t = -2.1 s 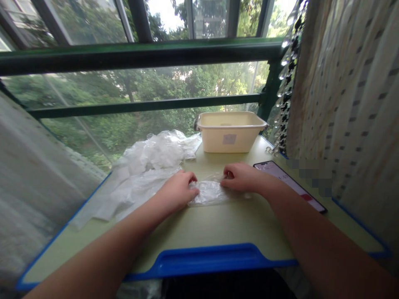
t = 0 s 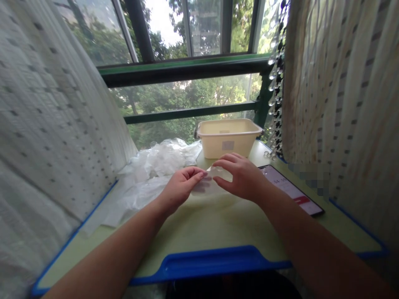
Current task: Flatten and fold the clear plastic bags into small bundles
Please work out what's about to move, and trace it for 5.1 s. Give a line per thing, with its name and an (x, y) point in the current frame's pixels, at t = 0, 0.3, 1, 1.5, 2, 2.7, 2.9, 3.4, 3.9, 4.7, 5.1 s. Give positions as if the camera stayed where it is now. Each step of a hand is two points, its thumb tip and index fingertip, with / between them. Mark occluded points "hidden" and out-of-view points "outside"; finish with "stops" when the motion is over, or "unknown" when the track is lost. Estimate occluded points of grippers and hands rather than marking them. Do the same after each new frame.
clear plastic bag: (211, 183) (211, 186) (211, 181) (211, 181) (213, 187) (213, 185) (213, 187) (213, 186) (217, 180) (219, 190) (208, 190)
left hand: (207, 174)/(208, 176) (208, 176)/(209, 179) (204, 171)/(206, 173) (202, 171)/(204, 172) (203, 175)/(204, 177) (201, 173)/(202, 176) (202, 174)/(202, 176) (199, 175)/(200, 169) (209, 184)/(212, 172) (207, 198)/(206, 201) (210, 205)/(207, 207)
right hand: (216, 178)/(213, 169) (215, 180)/(211, 172) (219, 176)/(215, 169) (221, 178)/(217, 176) (228, 192)/(222, 191) (230, 189)/(227, 182) (231, 189)/(227, 186) (231, 190)/(225, 189) (229, 179)/(221, 180) (240, 191)/(237, 194) (211, 193)/(210, 176)

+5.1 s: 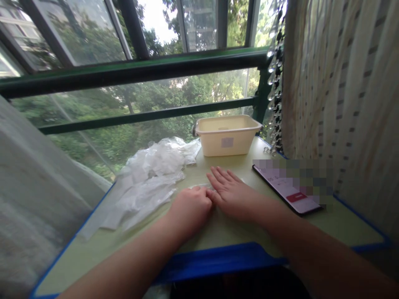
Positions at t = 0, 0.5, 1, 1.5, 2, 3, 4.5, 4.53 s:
clear plastic bag: (208, 188) (211, 191) (206, 194) (205, 191) (209, 187) (218, 182) stops
left hand: (211, 203)/(207, 206) (209, 210)/(213, 201) (196, 185)/(194, 186) (198, 188)/(194, 190) (199, 186)/(198, 182) (222, 204)/(221, 201) (227, 217)/(223, 208) (225, 217)/(223, 208)
right hand: (211, 191)/(210, 174) (222, 191)/(215, 178) (221, 191)/(215, 176) (212, 207)/(211, 191) (231, 188)/(223, 183) (230, 184)/(224, 177) (227, 179)/(223, 179) (227, 179)/(223, 180)

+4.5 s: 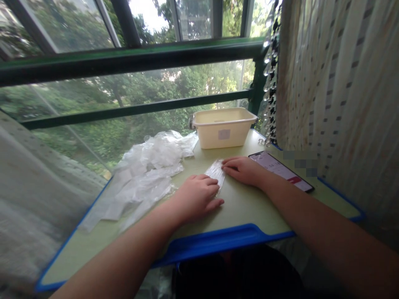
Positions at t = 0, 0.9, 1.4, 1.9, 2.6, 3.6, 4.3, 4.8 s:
clear plastic bag: (216, 174) (218, 173) (216, 177) (215, 182) (225, 192) (225, 182) (223, 180) (221, 180)
left hand: (225, 203)/(222, 196) (224, 202)/(222, 195) (224, 204)/(221, 194) (203, 213)/(211, 201) (210, 211)/(228, 209) (221, 193)/(223, 196) (221, 192)/(224, 193) (221, 185)/(224, 188)
right hand: (225, 169)/(221, 170) (229, 160)/(223, 161) (221, 169)/(217, 165) (222, 170)/(216, 166) (226, 178)/(217, 172) (225, 169)/(221, 170) (226, 181)/(221, 179) (226, 178)/(221, 179)

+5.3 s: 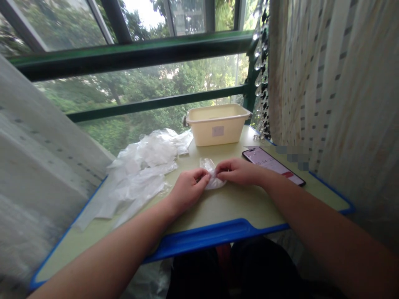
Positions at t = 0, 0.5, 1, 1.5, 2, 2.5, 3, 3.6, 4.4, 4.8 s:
clear plastic bag: (211, 174) (215, 187) (210, 177) (209, 172) (208, 169) (206, 168) (207, 173) (203, 185) (211, 165) (212, 172)
left hand: (211, 177)/(213, 181) (210, 179)/(215, 183) (210, 173)/(208, 165) (208, 171)/(206, 170) (201, 167)/(200, 169) (201, 163)/(202, 156) (204, 172)/(205, 171) (199, 171)/(196, 165) (200, 185)/(203, 179) (203, 187)/(205, 183)
right hand: (220, 178)/(216, 181) (221, 182)/(217, 185) (214, 173)/(213, 176) (209, 163)/(208, 163) (210, 168)/(208, 160) (213, 174)/(209, 163) (214, 179)/(207, 166) (211, 196)/(202, 178) (217, 157)/(217, 160) (214, 179)/(210, 169)

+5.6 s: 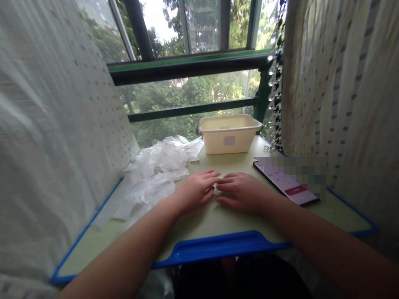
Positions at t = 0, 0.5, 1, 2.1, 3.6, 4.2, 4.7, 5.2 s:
clear plastic bag: (216, 189) (221, 186) (226, 193) (221, 189) (221, 187) (221, 209) (215, 230) (203, 181)
left hand: (211, 186)/(219, 182) (221, 203)/(223, 186) (232, 205)/(230, 178) (215, 183)/(216, 175) (218, 189)/(208, 181) (223, 242)/(224, 216) (209, 251)/(214, 241) (198, 186)/(201, 178)
right hand: (221, 199)/(216, 193) (227, 182)/(220, 169) (226, 190)/(219, 175) (230, 184)/(230, 182) (230, 181)/(224, 172) (239, 210)/(228, 200) (226, 264)/(213, 225) (213, 186)/(213, 186)

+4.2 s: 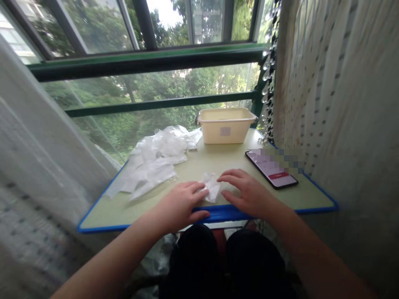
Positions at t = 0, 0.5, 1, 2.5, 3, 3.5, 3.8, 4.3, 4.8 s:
clear plastic bag: (211, 187) (204, 201) (196, 162) (198, 161) (195, 160) (196, 163) (196, 160) (201, 165) (199, 169)
left hand: (210, 212)/(213, 194) (198, 214)/(203, 209) (191, 164)/(195, 160) (197, 165)/(200, 166) (196, 164)/(199, 166) (195, 167)/(199, 168) (189, 154)/(199, 166) (195, 168)/(200, 168) (195, 162)/(199, 176)
right hand: (226, 188)/(218, 180) (211, 226)/(203, 197) (204, 166)/(205, 167) (207, 159)/(202, 156) (209, 161)/(200, 155) (208, 165)/(201, 166) (209, 165)/(199, 166) (208, 158)/(201, 148) (201, 176)/(201, 176)

